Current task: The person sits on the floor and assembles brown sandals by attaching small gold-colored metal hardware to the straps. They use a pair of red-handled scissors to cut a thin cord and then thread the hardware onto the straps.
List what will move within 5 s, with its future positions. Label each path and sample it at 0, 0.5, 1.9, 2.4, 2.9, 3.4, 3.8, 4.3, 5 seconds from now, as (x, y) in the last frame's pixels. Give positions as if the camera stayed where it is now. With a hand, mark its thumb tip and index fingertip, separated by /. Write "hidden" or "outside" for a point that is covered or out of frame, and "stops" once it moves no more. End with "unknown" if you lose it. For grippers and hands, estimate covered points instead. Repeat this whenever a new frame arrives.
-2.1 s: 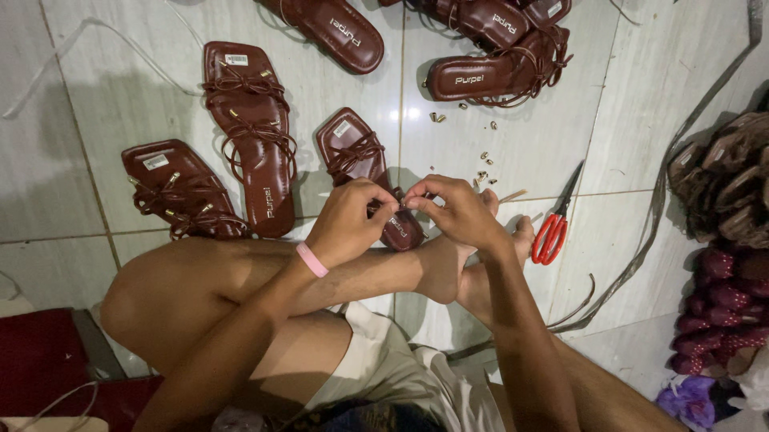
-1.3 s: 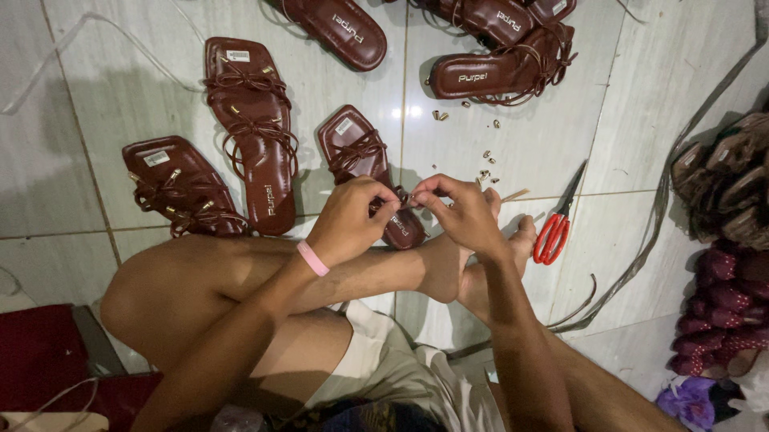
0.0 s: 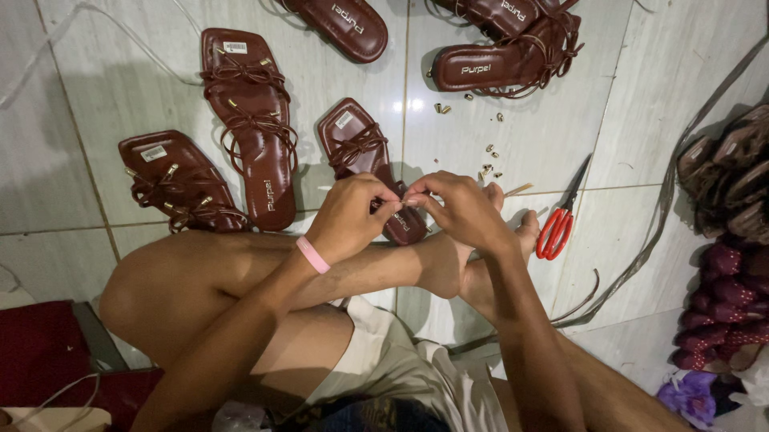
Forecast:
left hand: (397, 208)/(394, 203) (400, 215)/(394, 192) (393, 224)/(395, 186) (372, 221)/(399, 174) (375, 218)/(396, 173) (381, 220)/(399, 188) (380, 226)/(402, 197) (392, 210)/(386, 194) (392, 211)/(392, 191)
right hand: (411, 201)/(410, 193) (411, 189)/(409, 183) (415, 190)/(404, 167) (413, 199)/(397, 185) (424, 205)/(400, 187) (429, 193)/(399, 181) (425, 190)/(402, 182) (413, 193)/(395, 179) (411, 192)/(399, 182)

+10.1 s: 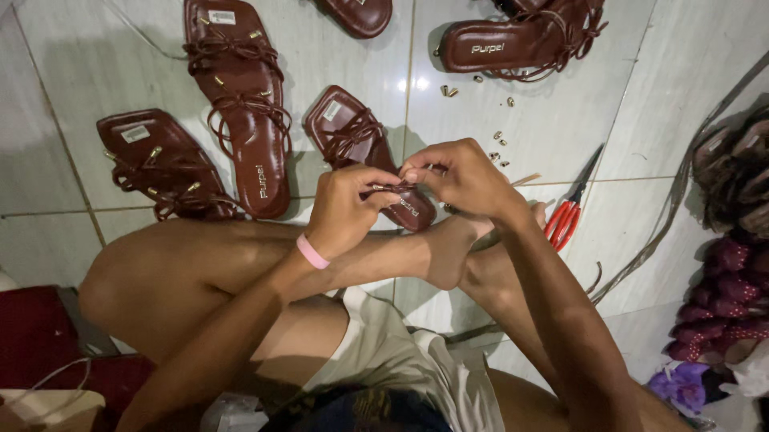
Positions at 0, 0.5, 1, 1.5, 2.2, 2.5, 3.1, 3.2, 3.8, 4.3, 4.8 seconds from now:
left hand: (394, 197)/(395, 181) (400, 203)/(392, 171) (399, 204)/(388, 163) (399, 203)/(388, 162) (396, 200)/(385, 169) (397, 199)/(384, 169) (401, 200)/(387, 159) (400, 200)/(388, 159) (402, 200)/(389, 159) (404, 218)/(396, 162) (396, 214)/(403, 165)

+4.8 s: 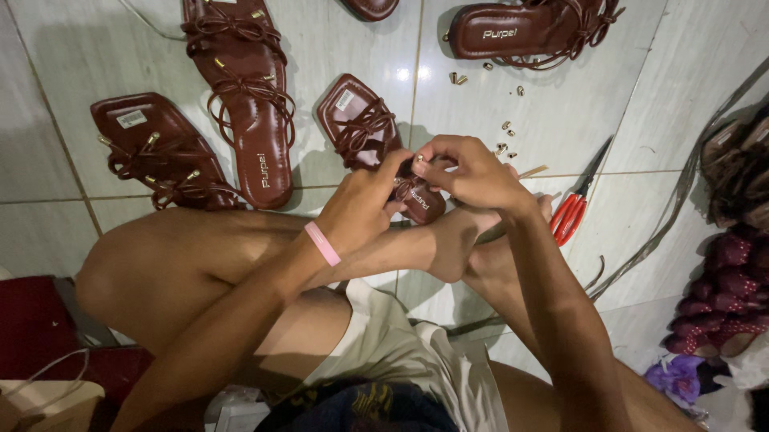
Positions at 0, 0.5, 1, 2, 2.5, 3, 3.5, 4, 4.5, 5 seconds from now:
left hand: (402, 203)/(410, 153) (413, 202)/(402, 168) (410, 193)/(398, 178) (409, 192)/(395, 177) (410, 193)/(398, 175) (411, 191)/(402, 171) (411, 191)/(403, 167) (412, 193)/(406, 172) stops

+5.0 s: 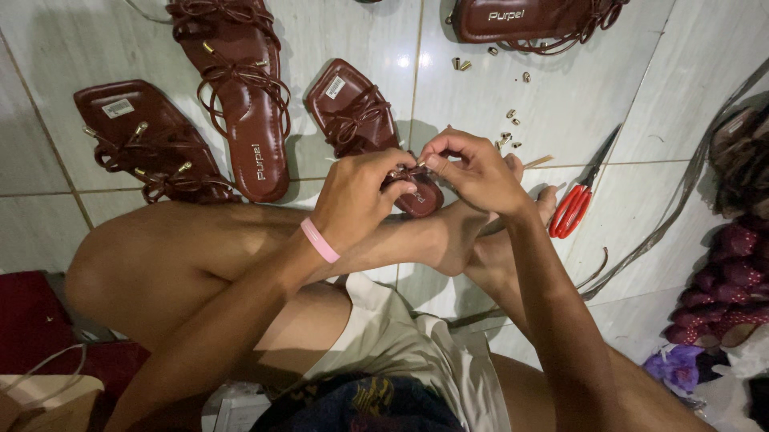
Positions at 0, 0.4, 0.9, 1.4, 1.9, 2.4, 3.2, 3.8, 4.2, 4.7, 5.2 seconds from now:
left hand: (413, 185)/(410, 163) (412, 185)/(411, 162) (411, 184)/(412, 164) (413, 184)/(411, 165) (411, 179)/(409, 165) (414, 182)/(410, 164) (411, 180)/(411, 168) (417, 177)/(409, 161) (408, 169)/(410, 174) (404, 181)/(410, 169) (402, 173)/(403, 168)
right hand: (429, 159)/(425, 160) (429, 157)/(425, 156) (426, 159)/(427, 159) (423, 160)/(424, 158) (423, 161)/(426, 160) (428, 162)/(422, 153) (426, 164)/(421, 157) (429, 159)/(420, 149) (428, 158)/(421, 134) (477, 140)/(476, 132) (508, 117)/(516, 108)

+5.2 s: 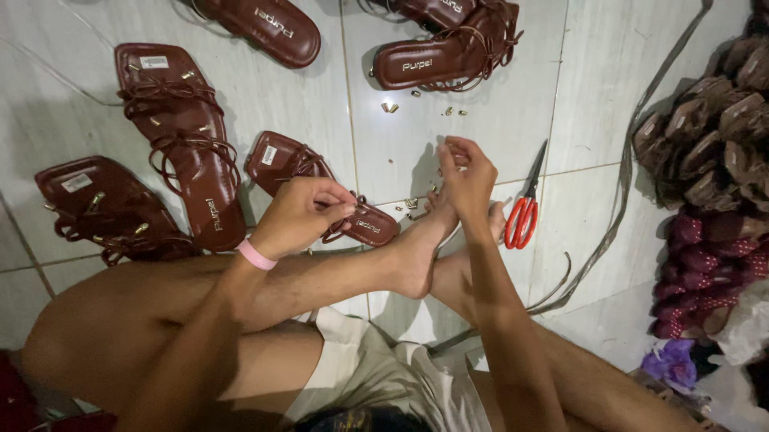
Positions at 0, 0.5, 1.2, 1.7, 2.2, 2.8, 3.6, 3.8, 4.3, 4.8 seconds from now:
brown strappy sandal: (321, 188) (329, 185) (340, 192) (353, 201) (367, 210) (370, 210) (352, 204) (364, 213) stops
small gold metal end cap: hidden hidden (474, 158) (520, 246) (554, 300) (586, 353) hidden hidden hidden hidden
left hand: (352, 210)/(353, 205) (358, 220)/(357, 201) (365, 214)/(361, 198) (366, 213)/(364, 199) (369, 207)/(371, 194) (364, 198)/(366, 196) (363, 209)/(354, 205) (370, 212)/(361, 202) (414, 160)/(412, 159) (409, 171)/(417, 165)
right hand: (442, 149)/(448, 141) (441, 116)/(457, 112) (483, 148)/(484, 144) (526, 251)/(524, 243) (558, 305)/(555, 294) (594, 364)/(587, 347) (574, 237)/(574, 229) (513, 221)/(513, 214) (460, 213)/(460, 207) (447, 218)/(450, 214)

